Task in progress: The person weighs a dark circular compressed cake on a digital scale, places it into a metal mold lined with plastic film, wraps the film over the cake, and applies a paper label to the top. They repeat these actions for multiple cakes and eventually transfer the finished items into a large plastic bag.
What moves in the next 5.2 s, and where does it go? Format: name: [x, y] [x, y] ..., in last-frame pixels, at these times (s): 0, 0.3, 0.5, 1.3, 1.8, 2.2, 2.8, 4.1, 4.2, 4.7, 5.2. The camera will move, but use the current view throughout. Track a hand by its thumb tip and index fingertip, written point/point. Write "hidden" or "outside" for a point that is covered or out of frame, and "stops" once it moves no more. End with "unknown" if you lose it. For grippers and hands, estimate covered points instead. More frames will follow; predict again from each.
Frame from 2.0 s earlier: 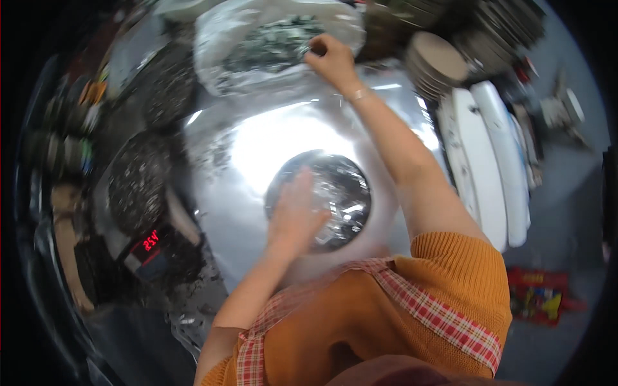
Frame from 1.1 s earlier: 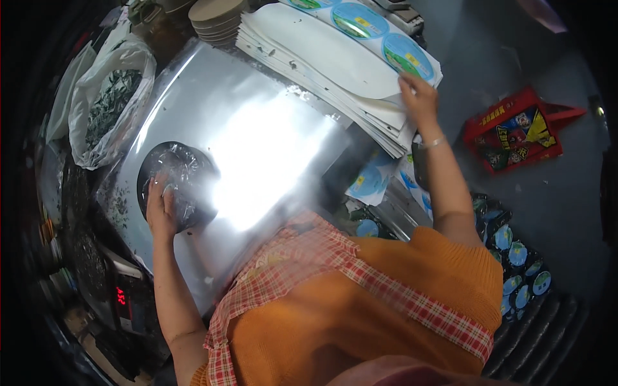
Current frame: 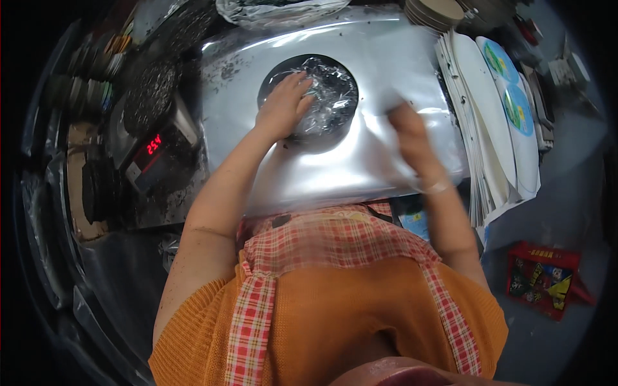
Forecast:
round blue paper label: [378, 104] [313, 94] [314, 96] hidden hidden hidden hidden hidden hidden hidden hidden
metal ring mold: [308, 102] [308, 102] [308, 102] [308, 102] [327, 104] [330, 177] [261, 88] stops
clear plastic film sheet: hidden hidden hidden [302, 134] [306, 136] [324, 120] [308, 111] stops
round cardboard disc: hidden hidden hidden hidden hidden hidden [439, 7] hidden hidden [319, 104] [319, 104]
stack of dark round cakes: [99, 190] [99, 190] [99, 190] [99, 190] [99, 190] [99, 190] [99, 190] [97, 175] [89, 147] [203, 7] hidden
left hand: [309, 102]/[307, 84] [308, 96]/[303, 81] [273, 81]/[262, 64] [305, 167]/[319, 142] [333, 203]/[332, 198] [299, 103]/[304, 113] [116, 212]/[136, 211] [99, 207]/[104, 193] [79, 180]/[86, 166] [154, 25]/[167, 22] [130, 284]/[137, 280]
right hand: [404, 123]/[398, 101] [320, 93]/[317, 79] [290, 113]/[283, 83] [359, 44]/[368, 16] [391, 159]/[388, 122] [379, 201]/[380, 176] [438, 9]/[441, 3] [106, 160]/[90, 154] [98, 133]/[83, 123] outside unknown

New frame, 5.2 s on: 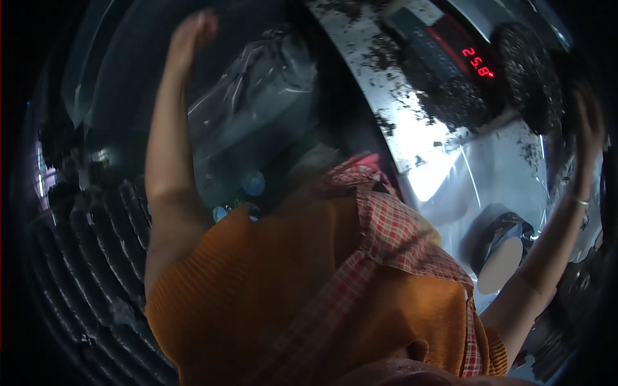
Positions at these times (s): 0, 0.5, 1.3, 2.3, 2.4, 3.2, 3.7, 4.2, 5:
large clear plastic bag: [253, 96] [225, 126] [254, 133] [232, 92] stops
tall stack of dark round cakes: hidden hidden [260, 112] [227, 67] [234, 62] [206, 31] outside outside outside
left hand: [213, 17]/[225, 23] [280, 125]/[277, 121] [272, 140]/[277, 135] [223, 119]/[231, 107] [227, 113]/[235, 103] [128, 93]/[134, 62] unknown

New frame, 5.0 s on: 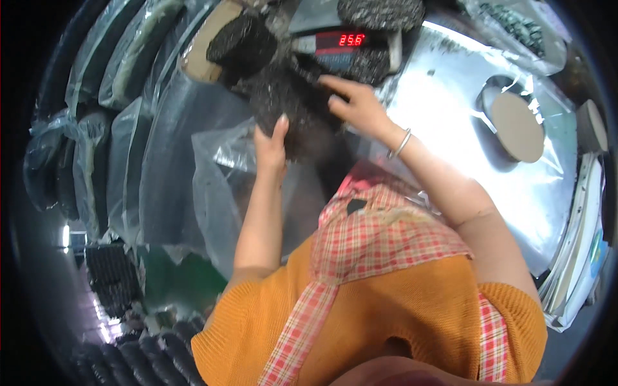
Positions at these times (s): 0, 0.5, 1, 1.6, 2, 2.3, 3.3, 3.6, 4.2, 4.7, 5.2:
tall stack of dark round cakes: [241, 46] [241, 46] [241, 46] [241, 46] [241, 46] [241, 46] [243, 49] [240, 57] [226, 70] [238, 120] [274, 85]
short stack of dark round cakes: [295, 108] [280, 93] [300, 97] [298, 94] [295, 90] [299, 90] outside [240, 20] [248, 9] [248, 50] [239, 54]
left hand: [286, 116]/[279, 106] [288, 113]/[278, 105] [278, 110]/[279, 103] [291, 109]/[282, 100] [277, 111]/[278, 103] [260, 116]/[271, 108] [226, 69]/[246, 74] [226, 71]/[244, 69] [211, 102]/[218, 94] [214, 164]/[229, 151] [241, 118]/[250, 107]
right hand: [323, 105]/[319, 83] [321, 116]/[314, 83] [337, 88]/[329, 62] [331, 98]/[321, 74] [316, 104]/[314, 77] [325, 92]/[325, 65] outside [262, 8]/[269, 11] outside/[264, 0] [260, 36]/[283, 34] [309, 119]/[280, 80]

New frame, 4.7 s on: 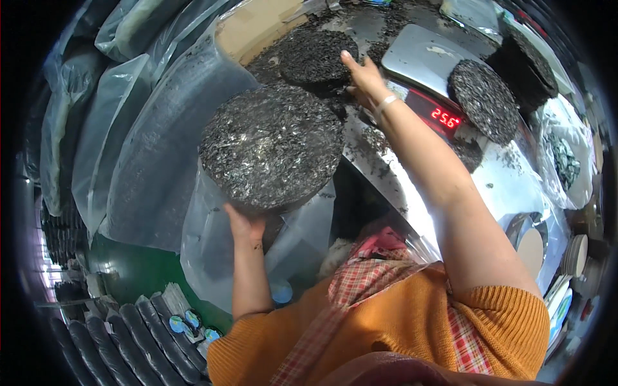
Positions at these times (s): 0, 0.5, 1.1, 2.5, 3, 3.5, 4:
tall stack of dark round cakes: [272, 147] [376, 169] [386, 168] [399, 180] [393, 175] [398, 175] [401, 169]
short stack of dark round cakes: [317, 58] [326, 81] stops
left hand: [224, 192]/[243, 175] [292, 163]/[300, 141] [330, 125]/[283, 74] [357, 139]/[327, 84] [347, 131]/[320, 83] [370, 141]/[341, 87] [353, 130]/[334, 83]
right hand: [345, 51]/[362, 57] [381, 204]/[379, 154] [370, 169]/[399, 113] [391, 163]/[406, 120] [421, 150]/[432, 114] [382, 166]/[405, 124] [401, 153]/[430, 112]

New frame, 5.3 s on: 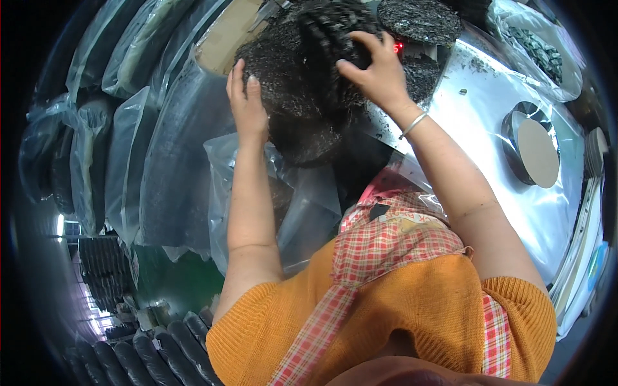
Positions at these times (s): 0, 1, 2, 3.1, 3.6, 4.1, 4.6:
tall stack of dark round cakes: [304, 77] [302, 74] [327, 61] [257, 43] [269, 38] stops
small bunch of dark round cakes: hidden hidden [301, 127] [303, 113] [323, 85] [352, 85] [354, 83]
left hand: [253, 77]/[243, 61] [263, 82]/[246, 65] [261, 116]/[234, 116] [291, 145]/[293, 140] [326, 109]/[291, 77] [335, 91]/[308, 65] [318, 85]/[297, 66]
right hand: [339, 67]/[350, 38] [310, 93]/[325, 43] [347, 61]/[376, 38] [281, 27]/[302, 25] [338, 128]/[334, 82] [369, 91]/[375, 57] [380, 81]/[378, 56]

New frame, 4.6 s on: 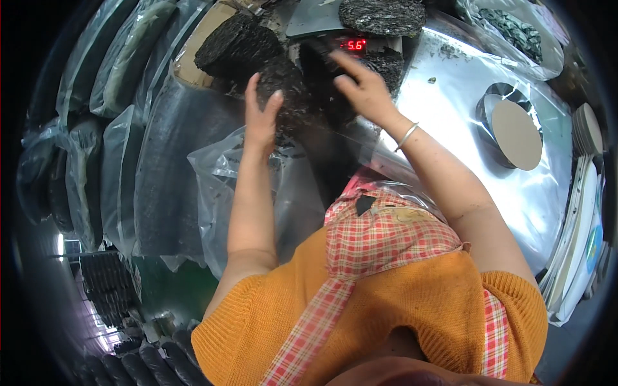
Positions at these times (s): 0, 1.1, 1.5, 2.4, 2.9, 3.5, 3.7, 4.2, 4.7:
tall stack of dark round cakes: [238, 48] [238, 48] [236, 39] [233, 24] [236, 16] [213, 19] [220, 44] [220, 29] [220, 29]
small bunch of dark round cakes: [309, 87] [309, 78] [226, 27] outside outside [473, 17] [470, 21] outside hidden
dark round compressed cake: [381, 15] [381, 15] [381, 15] [381, 15] outside [360, 2] [360, 2] [360, 2] [398, 14]
left hand: [279, 92]/[261, 76] [255, 93]/[247, 83] [248, 56]/[220, 22] [212, 29]/[209, 19] [313, 16]/outside [223, 32]/[233, 1] [226, 43]/[216, 28] outside/[163, 1] outside
right hand: [339, 81]/[336, 56] [325, 95]/[330, 61] [251, 27]/outside outside outside [495, 30]/[493, 27] [496, 32]/[495, 29] outside [419, 41]/[404, 19]

